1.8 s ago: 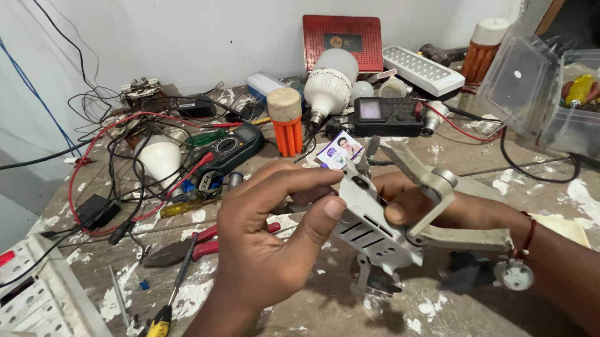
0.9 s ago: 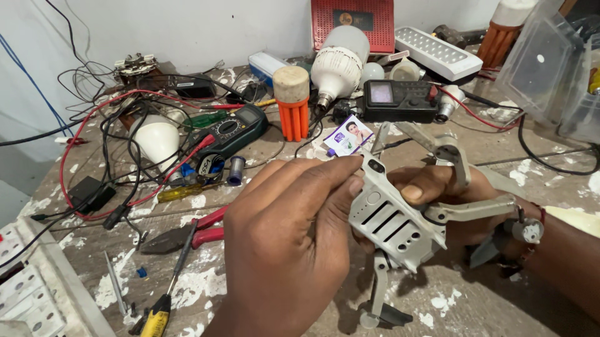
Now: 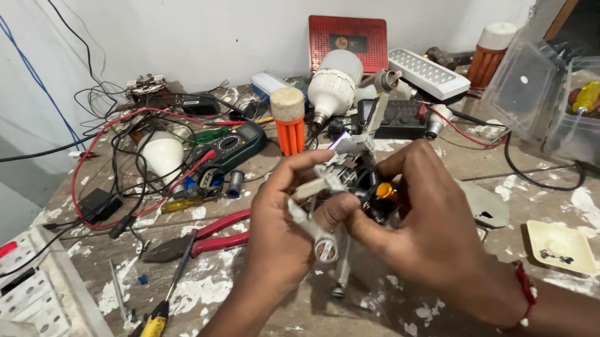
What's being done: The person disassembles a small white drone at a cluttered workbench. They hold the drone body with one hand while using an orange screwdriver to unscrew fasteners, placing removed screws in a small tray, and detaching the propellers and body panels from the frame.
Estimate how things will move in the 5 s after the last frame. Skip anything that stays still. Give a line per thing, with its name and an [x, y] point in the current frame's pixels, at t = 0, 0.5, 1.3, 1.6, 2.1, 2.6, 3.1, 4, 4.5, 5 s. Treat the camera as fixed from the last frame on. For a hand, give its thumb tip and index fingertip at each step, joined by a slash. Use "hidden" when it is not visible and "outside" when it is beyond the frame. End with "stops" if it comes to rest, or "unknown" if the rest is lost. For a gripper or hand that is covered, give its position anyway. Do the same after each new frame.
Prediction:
small white drone: [347, 185] [331, 171] [331, 175] [332, 176] stops
orange precision screwdriver: [382, 192] [448, 152] [394, 172] [395, 172] [395, 174] [394, 174] [398, 185] stops
left hand: [358, 201]/[333, 154] [320, 174]/[293, 159] [324, 175]/[300, 167] [326, 177]/[302, 169] [327, 177]/[301, 168] [330, 178]/[302, 172] stops
right hand: [346, 210]/[383, 176] [448, 148]/[415, 141] [410, 184]/[391, 158] [411, 185]/[391, 157] [409, 189]/[388, 161] [403, 183]/[386, 161] [392, 198]/[383, 167] [398, 199]/[389, 171] stops

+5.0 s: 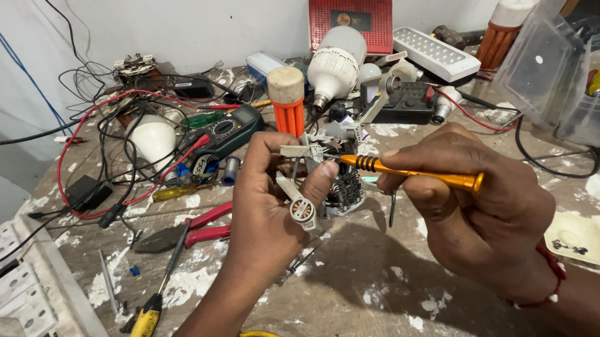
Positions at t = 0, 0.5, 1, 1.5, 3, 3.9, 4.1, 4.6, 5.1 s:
small white drone: [335, 167] [335, 168] [334, 168] [336, 168] [337, 176] [334, 170] [332, 169] [322, 164] [312, 159]
orange precision screwdriver: [404, 170] [400, 171] [399, 172] [401, 171] [451, 161] [434, 147] [435, 148] [408, 160] [394, 165]
left hand: [331, 166]/[305, 158] [330, 166]/[304, 160] [330, 166]/[304, 160] [331, 168]/[305, 161] [329, 173]/[303, 163] [321, 164]/[299, 157] [321, 164]/[300, 155] [315, 158]/[293, 154] [305, 152]/[281, 148]
right hand: [408, 185]/[399, 156] [405, 189]/[395, 159] [403, 188]/[396, 158] [402, 190]/[395, 157] [465, 127]/[444, 153] [446, 136]/[431, 144] [448, 145]/[432, 139] [404, 165]/[408, 149] [386, 180]/[388, 158]

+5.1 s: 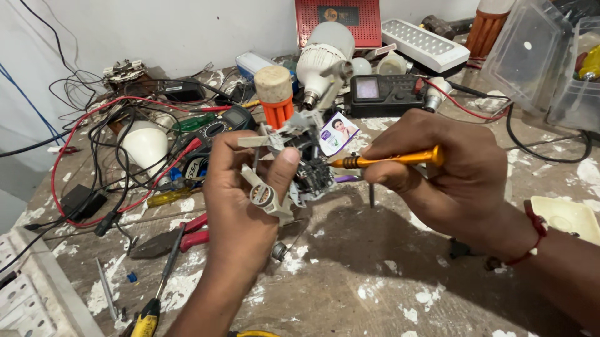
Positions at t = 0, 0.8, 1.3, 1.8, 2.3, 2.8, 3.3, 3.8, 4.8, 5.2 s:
small white drone: [301, 157] [280, 153] [272, 150] [272, 150] [279, 154] [276, 155] [277, 157] [277, 157] [282, 160] [286, 161]
orange precision screwdriver: [381, 160] [367, 173] [352, 181] [352, 190] [340, 185] [348, 183] [356, 180] [364, 178] [370, 182] [378, 183]
left hand: [294, 151]/[270, 149] [272, 152]/[238, 143] [261, 148]/[220, 142] [267, 163]/[221, 153] [272, 176]/[226, 166] [270, 172]/[226, 167] [267, 165]/[226, 154] [270, 158]/[233, 143] [275, 165]/[240, 154] [278, 169]/[244, 157]
right hand: [373, 176]/[375, 154] [357, 185]/[367, 171] [349, 189]/[340, 171] [344, 201]/[332, 187] [344, 201]/[339, 183] [356, 205]/[329, 171] [339, 199]/[337, 175] [337, 181]/[344, 163] [339, 186]/[342, 157] [353, 183]/[353, 152]

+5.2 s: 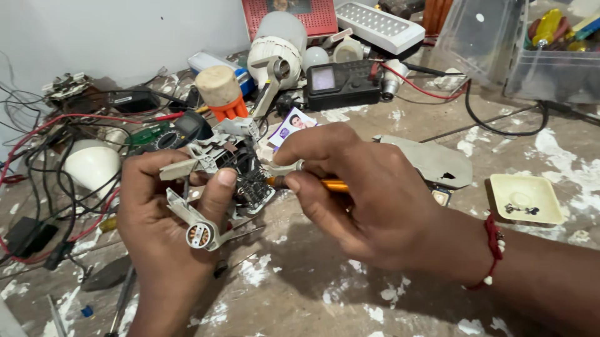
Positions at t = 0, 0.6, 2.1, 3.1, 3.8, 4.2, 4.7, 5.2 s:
small white drone: [236, 168] [228, 166] [236, 169] [223, 164] [214, 163] [218, 160] [237, 163] [239, 163]
orange precision screwdriver: [323, 184] [310, 189] [315, 184] [292, 189] [300, 190] [300, 194] [343, 155] [348, 128]
left hand: [228, 178]/[189, 169] [221, 174]/[178, 165] [226, 173]/[189, 172] [211, 170]/[169, 171] [205, 170]/[157, 168] [218, 181]/[171, 167] [251, 193]/[200, 178] [256, 192]/[205, 174]
right hand: [299, 187]/[291, 155] [288, 189]/[282, 160] [286, 187]/[276, 149] [284, 202]/[262, 164] [290, 197]/[271, 156] [294, 202]/[288, 188] [330, 150]/[344, 141] [337, 132]/[354, 115]

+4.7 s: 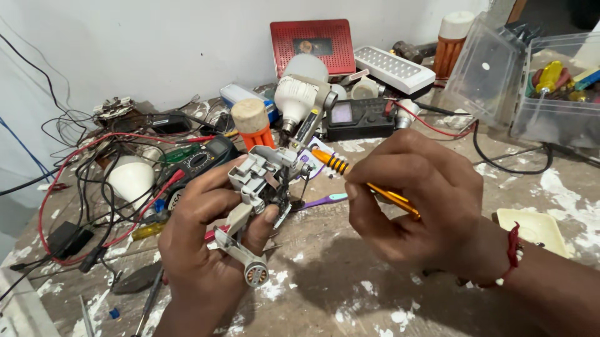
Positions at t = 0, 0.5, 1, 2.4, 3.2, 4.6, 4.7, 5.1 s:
small white drone: [266, 183] [268, 184] [272, 182] [295, 190] [290, 200] [293, 187] [295, 189] [297, 202]
orange precision screwdriver: [362, 182] [366, 160] [353, 165] [382, 126] [396, 102] [380, 136] [382, 137] [388, 139]
left hand: [276, 211]/[235, 195] [280, 211]/[239, 192] [282, 212]/[244, 191] [282, 214]/[277, 212] [293, 221]/[288, 230] [277, 213]/[271, 199] [281, 226]/[273, 216] [303, 242]/[300, 247]
right hand: [350, 177]/[364, 171] [356, 162]/[372, 149] [349, 173]/[355, 159] [372, 121]/[366, 124] [393, 128]/[376, 111] [369, 127]/[373, 147] [383, 122]/[366, 144] [391, 122]/[374, 131]

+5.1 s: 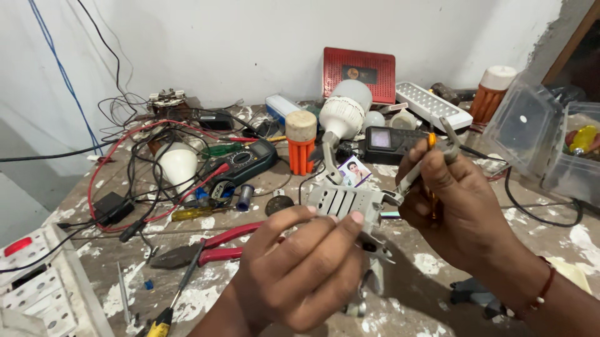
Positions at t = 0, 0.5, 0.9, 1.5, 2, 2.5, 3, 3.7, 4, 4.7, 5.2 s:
small white drone: [343, 211] [341, 206] [335, 213] [345, 207] [431, 272] [460, 285] [439, 274] [416, 262] [405, 249] [376, 225] [383, 240]
orange precision screwdriver: [432, 168] [444, 159] [432, 202] [446, 146] [449, 148] [449, 158] [420, 151] [424, 188] [420, 182] [427, 170] [406, 182]
left hand: [353, 245]/[351, 250] [332, 227]/[317, 183] [309, 222]/[310, 170] [307, 210]/[313, 175] [335, 222]/[337, 202] [345, 251]/[359, 231] [344, 247]/[351, 234] [335, 240]/[343, 225] [328, 233]/[333, 218] [307, 209]/[309, 198] [324, 218]/[318, 209]
right hand: [439, 153]/[418, 159] [439, 186]/[421, 179] [395, 232]/[408, 212] [436, 179]/[422, 178] [485, 159]/[457, 177] [486, 164]/[465, 187] [445, 161]/[421, 182] [404, 163]/[406, 193] [400, 165]/[410, 194] [406, 154]/[405, 181] [386, 188]/[386, 211]

